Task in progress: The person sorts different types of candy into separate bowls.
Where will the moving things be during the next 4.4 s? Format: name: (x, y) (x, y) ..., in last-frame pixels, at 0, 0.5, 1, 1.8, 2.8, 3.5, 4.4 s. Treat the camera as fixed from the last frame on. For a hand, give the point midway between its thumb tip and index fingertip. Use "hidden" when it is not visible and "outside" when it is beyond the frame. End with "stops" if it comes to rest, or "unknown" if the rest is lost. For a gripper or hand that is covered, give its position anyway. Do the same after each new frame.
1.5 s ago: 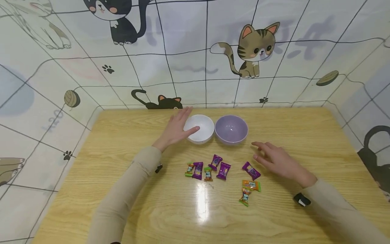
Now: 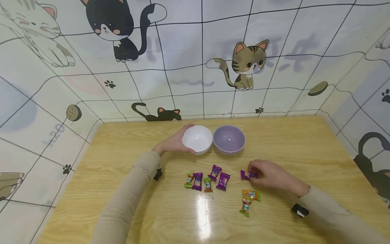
purple wrapped candy: (248, 176) (239, 171) (229, 165) (213, 155) (203, 137) (199, 144) (199, 144)
right hand: (252, 177) (243, 173) (233, 167) (216, 156) (206, 137) (211, 137) (219, 153)

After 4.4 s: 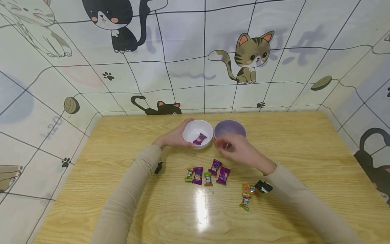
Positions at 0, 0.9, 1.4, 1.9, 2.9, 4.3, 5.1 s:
purple wrapped candy: (224, 176) (224, 176) (222, 176) (223, 176) (225, 177) (227, 167) (216, 154)
right hand: (220, 149) (224, 166) (225, 171) (225, 175) (229, 178) (229, 168) (218, 155)

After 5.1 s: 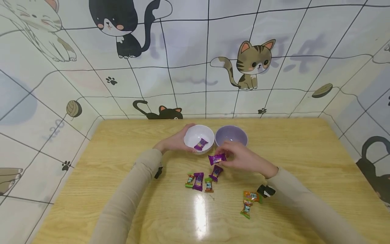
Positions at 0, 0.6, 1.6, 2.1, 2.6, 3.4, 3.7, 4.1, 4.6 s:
purple wrapped candy: (217, 159) (208, 142) (195, 144) stops
right hand: (220, 160) (210, 144) (208, 141) (213, 148) (216, 162) (214, 171) stops

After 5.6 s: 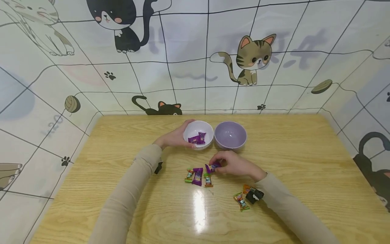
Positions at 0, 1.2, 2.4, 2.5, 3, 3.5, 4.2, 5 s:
purple wrapped candy: (213, 167) (214, 157) (200, 135) stops
right hand: (215, 168) (217, 158) (205, 136) (206, 137) (208, 144) (208, 154) (209, 164) (209, 177)

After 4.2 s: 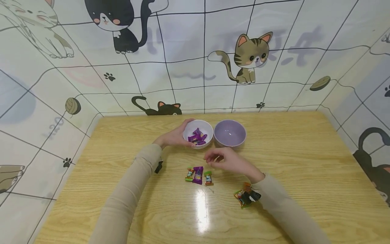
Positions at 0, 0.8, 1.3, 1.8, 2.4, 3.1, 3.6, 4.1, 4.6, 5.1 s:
green and orange wrapped candy: (208, 178) (208, 178) (208, 178) (208, 175) (212, 169) (220, 159) (228, 147) (229, 137) stops
right hand: (209, 162) (209, 176) (208, 180) (208, 177) (212, 171) (221, 160) (229, 148) (231, 137) (237, 138) (246, 150)

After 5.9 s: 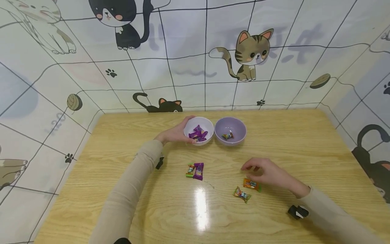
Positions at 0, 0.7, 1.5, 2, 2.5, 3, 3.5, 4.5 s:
orange wrapped candy: (252, 184) (251, 183) (250, 181) (253, 176) (254, 167) (250, 154) (239, 136) (227, 136)
right hand: (248, 174) (253, 183) (253, 182) (255, 177) (256, 169) (252, 154) (243, 138) (242, 145)

